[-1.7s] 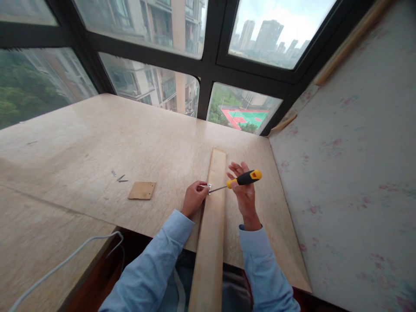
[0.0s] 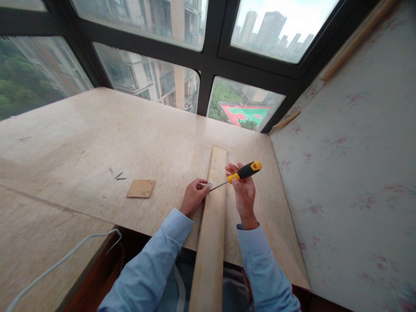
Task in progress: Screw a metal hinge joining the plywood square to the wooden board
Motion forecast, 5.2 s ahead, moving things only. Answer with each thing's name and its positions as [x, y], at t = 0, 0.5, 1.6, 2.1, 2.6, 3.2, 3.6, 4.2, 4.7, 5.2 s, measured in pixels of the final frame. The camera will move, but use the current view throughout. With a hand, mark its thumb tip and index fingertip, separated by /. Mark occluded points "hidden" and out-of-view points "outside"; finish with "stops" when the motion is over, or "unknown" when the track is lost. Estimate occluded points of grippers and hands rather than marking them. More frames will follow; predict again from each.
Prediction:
yellow and black screwdriver: [236, 177] [247, 176] [235, 189] [229, 186] stops
right hand: [234, 179]/[238, 164] [250, 173]/[253, 165] [232, 183]/[236, 179] [219, 192]/[220, 189] [211, 191]/[211, 192] [213, 190]/[210, 193] [213, 190]/[209, 192] [210, 190]/[209, 193] [210, 193]/[211, 190] [211, 193]/[211, 190]

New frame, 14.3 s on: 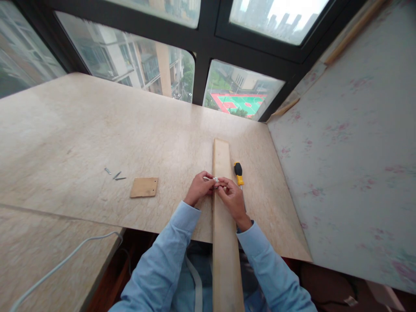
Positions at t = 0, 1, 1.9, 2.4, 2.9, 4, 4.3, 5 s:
small metal hinge: [214, 180] [213, 181] [213, 181] [207, 185] [208, 185] hidden hidden [98, 190]
small metal screw: [218, 184] [218, 183] [223, 181] [225, 180] [223, 183] [223, 188] stops
left hand: [218, 180]/[214, 179] [218, 181]/[214, 179] [216, 180]/[213, 179] [212, 181]/[209, 180] [211, 185]/[213, 185] [154, 189]/[152, 188] [151, 194]/[151, 188] [107, 186]/[102, 183]
right hand: [219, 187]/[218, 180] [217, 186]/[220, 177] [227, 181]/[228, 174] [230, 180]/[231, 174] [226, 182]/[227, 175] [225, 184]/[226, 176] stops

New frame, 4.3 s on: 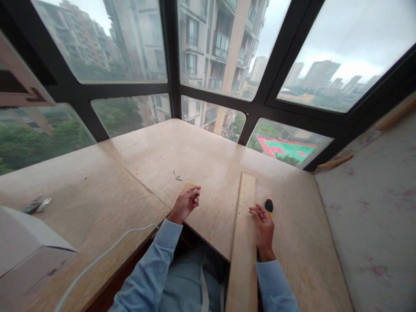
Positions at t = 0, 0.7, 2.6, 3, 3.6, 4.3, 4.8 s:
long wooden board: [245, 237] [245, 237] [245, 237] [245, 237] [240, 231] [199, 189] [183, 175]
plywood square: [188, 186] [188, 186] [188, 186] [188, 186] [188, 186] [186, 184] [171, 173]
small metal screw: [250, 212] [248, 213] [180, 174] [180, 174] [180, 174] [180, 174] hidden
left hand: [199, 191]/[200, 188] [175, 179]/[173, 177] unknown
right hand: [253, 210]/[256, 205] [251, 210]/[255, 206] [190, 177]/[190, 178] [239, 204]/[239, 198] [237, 216]/[246, 206] [203, 177]/[212, 173] [193, 166]/[195, 167]

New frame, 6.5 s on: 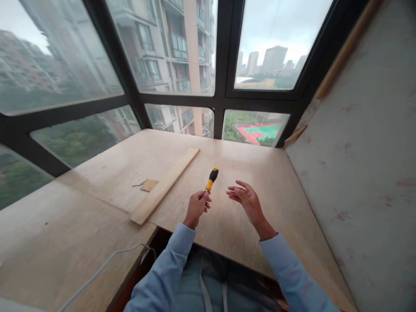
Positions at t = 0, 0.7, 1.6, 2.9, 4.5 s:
yellow and black screwdriver: [210, 183] [161, 170] [160, 177] stops
left hand: [210, 192]/[211, 194] [155, 174]/[158, 175] [181, 170]/[184, 168] [232, 204]/[231, 209] [163, 192]/[153, 187]
right hand: [236, 189]/[236, 183] [231, 197]/[231, 196] [232, 196]/[231, 197] [268, 196]/[265, 200] [262, 202]/[261, 208]

